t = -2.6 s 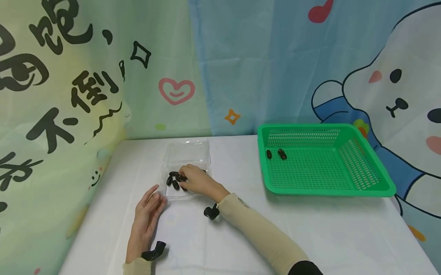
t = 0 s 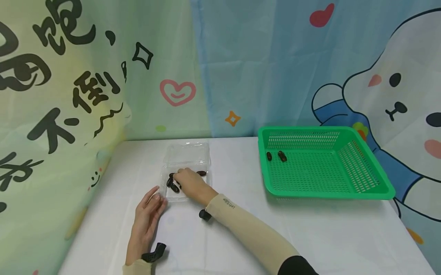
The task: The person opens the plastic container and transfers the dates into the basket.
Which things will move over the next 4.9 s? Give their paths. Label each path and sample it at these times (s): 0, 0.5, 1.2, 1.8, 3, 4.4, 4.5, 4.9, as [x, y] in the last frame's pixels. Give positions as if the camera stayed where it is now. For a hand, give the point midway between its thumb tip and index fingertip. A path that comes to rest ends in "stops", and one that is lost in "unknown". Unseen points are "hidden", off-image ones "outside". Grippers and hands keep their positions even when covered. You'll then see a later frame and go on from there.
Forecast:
dark brown date: hidden hidden [199, 159] [232, 141] [286, 149] [294, 156] stops
right hand: [185, 180] [187, 174] [205, 155] [238, 138] [291, 146] [298, 152] [298, 152] [292, 141]

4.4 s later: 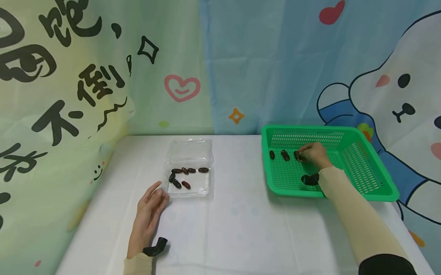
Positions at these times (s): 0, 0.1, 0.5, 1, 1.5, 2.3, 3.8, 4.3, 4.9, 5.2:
right hand: [302, 152] [302, 151] [296, 141] [272, 136] [244, 143] [202, 172] [185, 183] [187, 184] [187, 181] [185, 178]

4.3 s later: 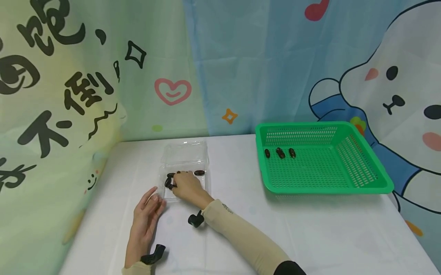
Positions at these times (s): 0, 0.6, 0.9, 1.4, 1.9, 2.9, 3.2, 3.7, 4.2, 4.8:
dark brown date: [172, 186] [171, 185] [170, 181] [167, 175] [177, 167] [234, 151] [254, 143] [273, 139] [288, 142] [300, 149]
right hand: [183, 188] [182, 185] [181, 182] [176, 176] [184, 166] [239, 149] [257, 143] [277, 139] [291, 140] [302, 148]

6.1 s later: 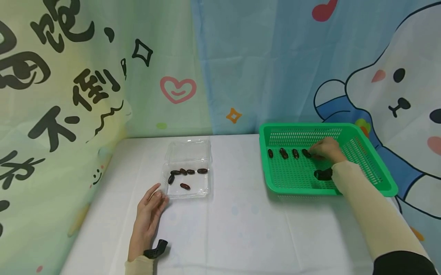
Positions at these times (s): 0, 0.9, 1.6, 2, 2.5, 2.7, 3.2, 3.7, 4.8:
right hand: [312, 152] [278, 141] [239, 155] [222, 161] [202, 171] [197, 175] [189, 182] [189, 185] [185, 182]

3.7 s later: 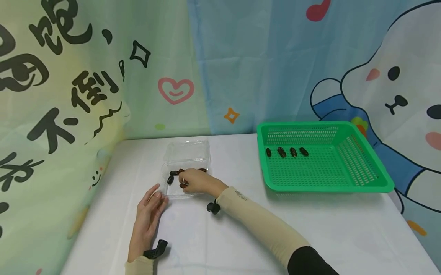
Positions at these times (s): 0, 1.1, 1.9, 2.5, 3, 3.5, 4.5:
reddish-brown date: [183, 185] [177, 182] [176, 176] [211, 157] [249, 143] [285, 139] [315, 150]
right hand: [189, 185] [184, 182] [183, 174] [217, 156] [256, 142] [292, 140] [315, 148]

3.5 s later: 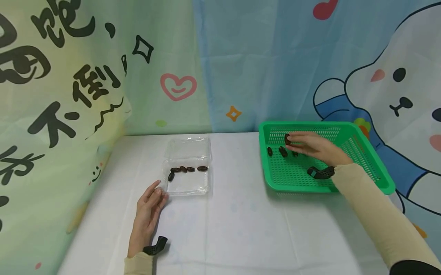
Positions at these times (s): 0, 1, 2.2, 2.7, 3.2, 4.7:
reddish-brown date: [287, 139] [317, 150] stops
right hand: [294, 140] [317, 149] [312, 140] [287, 134] [262, 144] [187, 175]

